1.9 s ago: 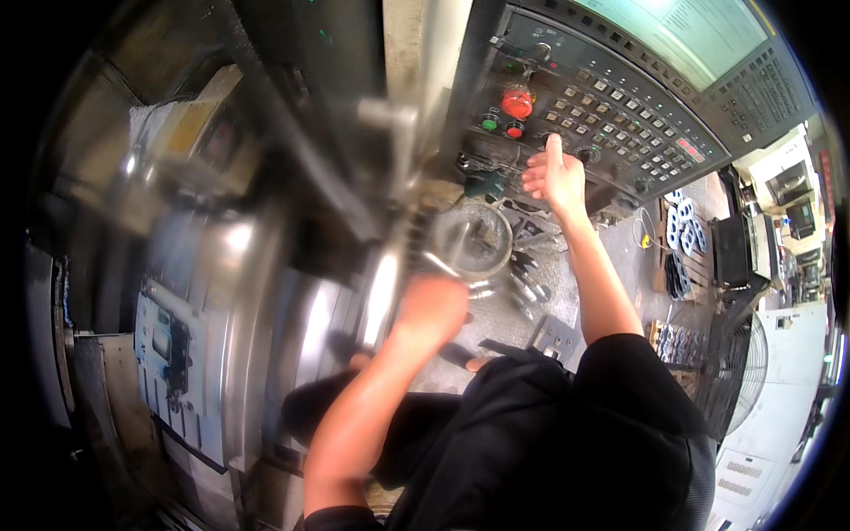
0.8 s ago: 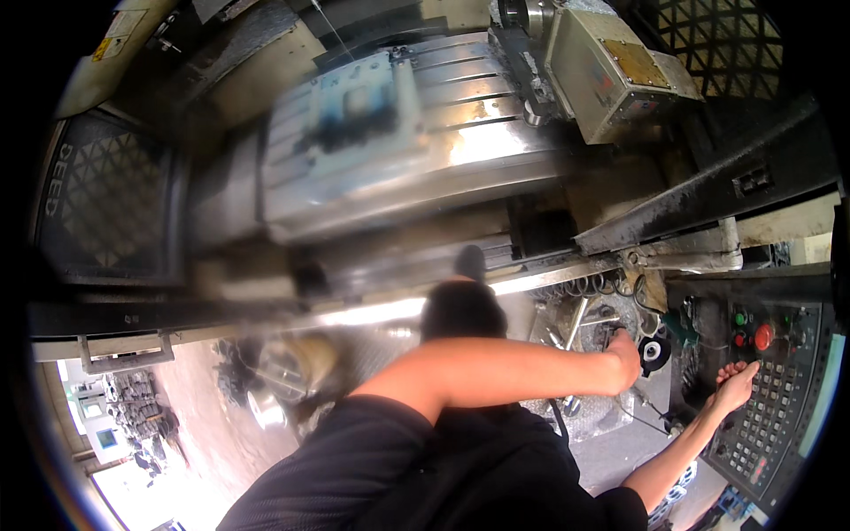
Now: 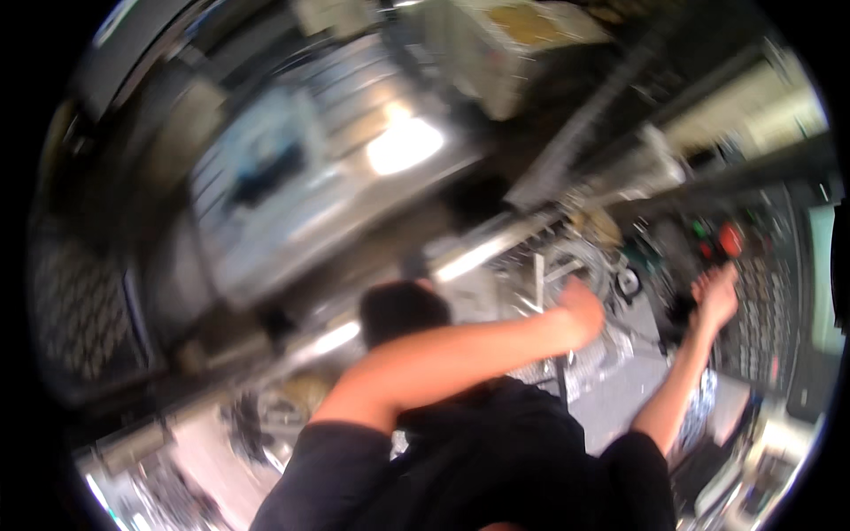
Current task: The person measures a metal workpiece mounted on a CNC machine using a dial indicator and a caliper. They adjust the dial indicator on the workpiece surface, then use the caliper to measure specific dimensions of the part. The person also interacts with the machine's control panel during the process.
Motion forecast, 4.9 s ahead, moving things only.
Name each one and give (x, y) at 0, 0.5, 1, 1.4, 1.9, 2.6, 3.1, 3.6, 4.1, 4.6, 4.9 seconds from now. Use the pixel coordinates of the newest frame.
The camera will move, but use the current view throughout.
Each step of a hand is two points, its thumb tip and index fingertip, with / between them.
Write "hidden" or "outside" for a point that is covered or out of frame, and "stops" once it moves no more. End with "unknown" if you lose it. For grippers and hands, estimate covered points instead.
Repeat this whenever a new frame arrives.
green air blow gun: (647, 248) (647, 248) (647, 248) (647, 248) (639, 256) (291, 220) (261, 151) (262, 142) (250, 159) (290, 149) (303, 206)
left hand: (572, 330)/(571, 323) (555, 337)/(564, 306) (549, 337)/(556, 308) (508, 358)/(512, 327) (424, 439)/(404, 415) (374, 426)/(375, 427) (373, 438)/(378, 436) (409, 447)/(414, 446) (399, 449)/(404, 448) (374, 440)/(378, 439) (375, 436)/(376, 434)
right hand: (732, 264)/(712, 269) (783, 375)/(761, 371) (778, 375)/(759, 383) (621, 262)/(626, 264) (633, 246)/(636, 253) (319, 214)/(328, 193) (274, 157)/(297, 151) (273, 151)/(293, 145) (265, 170)/(284, 160) (305, 160)/(330, 155) (320, 211)/(344, 201)

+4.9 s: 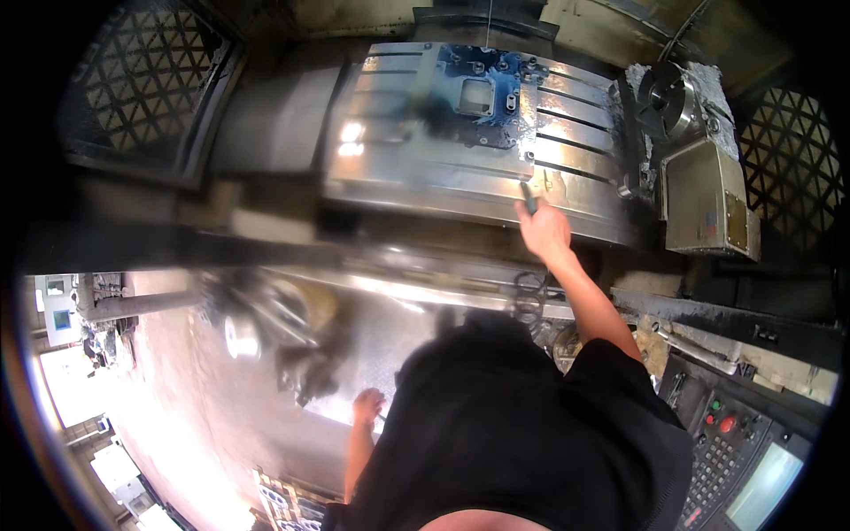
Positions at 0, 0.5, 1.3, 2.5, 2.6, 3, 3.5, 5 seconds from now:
green air blow gun: (529, 199) (493, 206) (489, 114) (667, 348) (667, 374) (664, 405) (674, 383) hidden
left hand: (377, 391)/(376, 389) (371, 399)/(373, 400) (389, 414)/(391, 416) (359, 347)/(361, 340) (360, 340)/(362, 334) (367, 334)/(363, 339) (423, 331)/(418, 334) (383, 332)/(379, 334)
right hand: (518, 204)/(535, 209) (486, 213)/(505, 217) (481, 122)/(498, 133) (653, 332)/(653, 345) (658, 355)/(651, 366) (663, 386)/(654, 388) (662, 373)/(654, 380) (554, 419)/(558, 418)

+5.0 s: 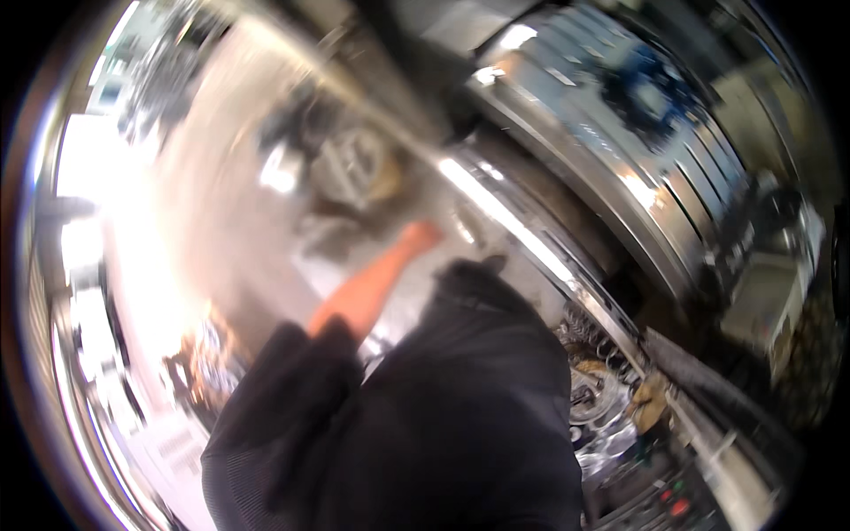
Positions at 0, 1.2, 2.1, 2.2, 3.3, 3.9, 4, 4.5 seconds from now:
steel vernier caliper: hidden (339, 180) (335, 181) (344, 184) (683, 187) (672, 102) (671, 98) (676, 80)
left hand: (439, 237)/(433, 236) (366, 228)/(360, 229) (344, 184)/(346, 188) (343, 193)/(346, 196) (624, 49)/(624, 41) (640, 79)/(632, 84) (639, 75)/(634, 80) (650, 59)/(646, 59)
right hand: (539, 409)/(541, 410) (566, 341)/(565, 342) (467, 304)/(469, 304) (464, 296)/(466, 296) (662, 204)/(648, 209) (658, 118)/(659, 126) (659, 113)/(661, 124) (672, 90)/(669, 108)

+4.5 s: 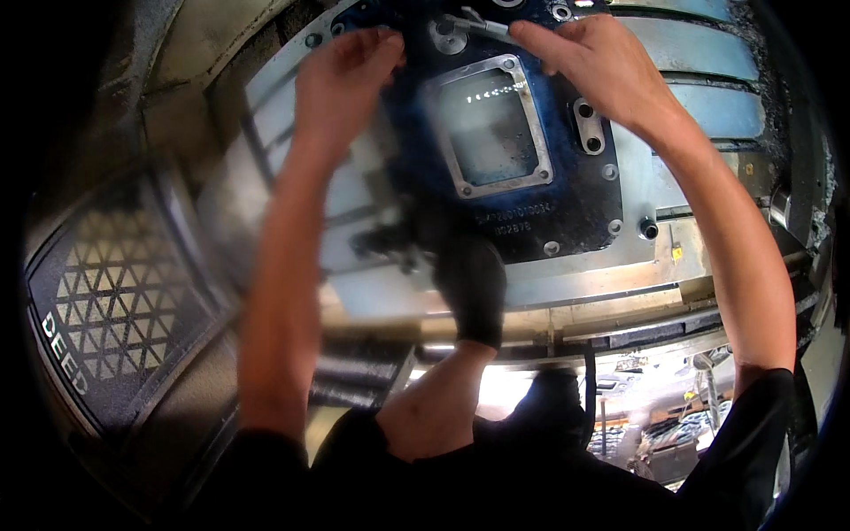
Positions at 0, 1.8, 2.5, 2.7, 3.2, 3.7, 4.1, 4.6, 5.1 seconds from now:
steel vernier caliper: (494, 28) (464, 24) (466, 24) (468, 23) (469, 22) (473, 22) (511, 82) (534, 146) (531, 143)
left hand: (396, 40)/(395, 36) (411, 28)/(418, 23) (407, 30)/(411, 23) (409, 28)/(413, 20) (404, 29)/(409, 21) (412, 23)/(415, 18) (401, 76)/(414, 65) (447, 156)/(443, 108) (444, 157)/(441, 105)
right hand: (519, 41)/(561, 71) (492, 12)/(547, 47) (498, 17)/(539, 55) (499, 19)/(543, 57) (499, 18)/(538, 55) (502, 15)/(540, 51) (542, 104)/(574, 82) (559, 168)/(586, 142) (558, 168)/(586, 139)

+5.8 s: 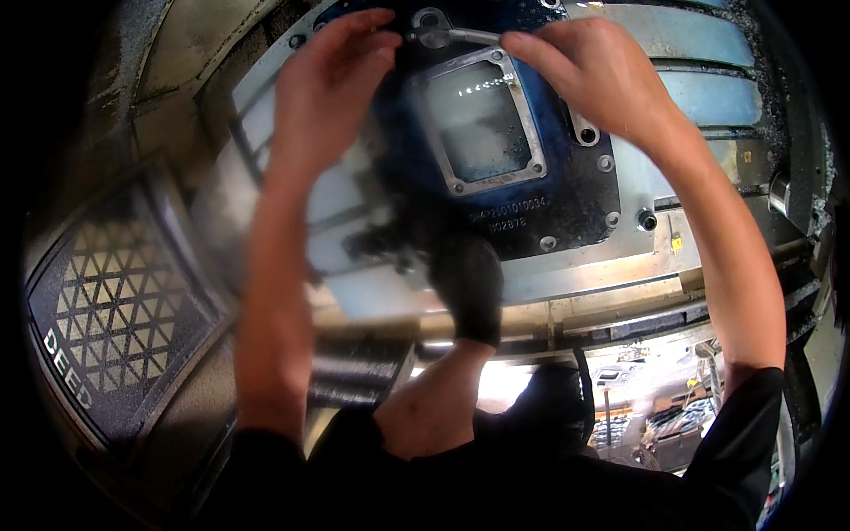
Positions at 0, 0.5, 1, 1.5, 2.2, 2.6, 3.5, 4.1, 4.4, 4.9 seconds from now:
steel vernier caliper: (478, 37) (463, 13) (460, 12) (462, 13) (462, 14) (461, 14) (454, 18) (527, 182) (529, 181) (526, 194)
left hand: (388, 49)/(385, 16) (399, 15)/(398, 12) (393, 17)/(397, 11) (392, 15)/(398, 10) (394, 17)/(396, 13) (392, 15)/(395, 10) (363, 32)/(366, 10) (447, 204)/(442, 140) (453, 202)/(449, 138) (447, 216)/(447, 152)
right hand: (513, 54)/(537, 54) (485, 4)/(531, 33) (484, 3)/(531, 38) (491, 4)/(528, 36) (492, 5)/(533, 35) (492, 5)/(531, 34) (495, 24)/(549, 65) (556, 205)/(575, 174) unknown

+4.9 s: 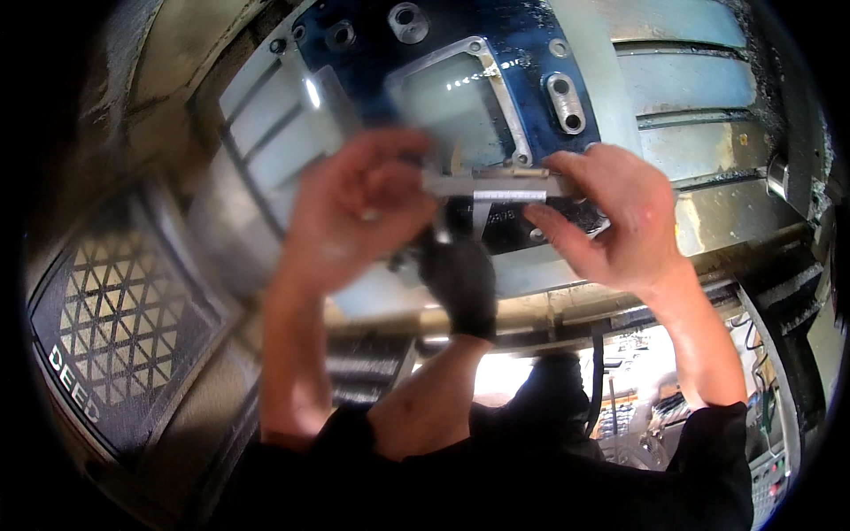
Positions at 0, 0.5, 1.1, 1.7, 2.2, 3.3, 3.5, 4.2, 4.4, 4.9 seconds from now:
steel vernier caliper: (510, 187) (514, 196) (560, 184) stops
left hand: (430, 214)/(427, 148) (420, 224)/(411, 172) (423, 335)/(434, 281) unknown
right hand: (551, 206)/(560, 172) (554, 215)/(563, 207) (658, 394)/(664, 383) unknown

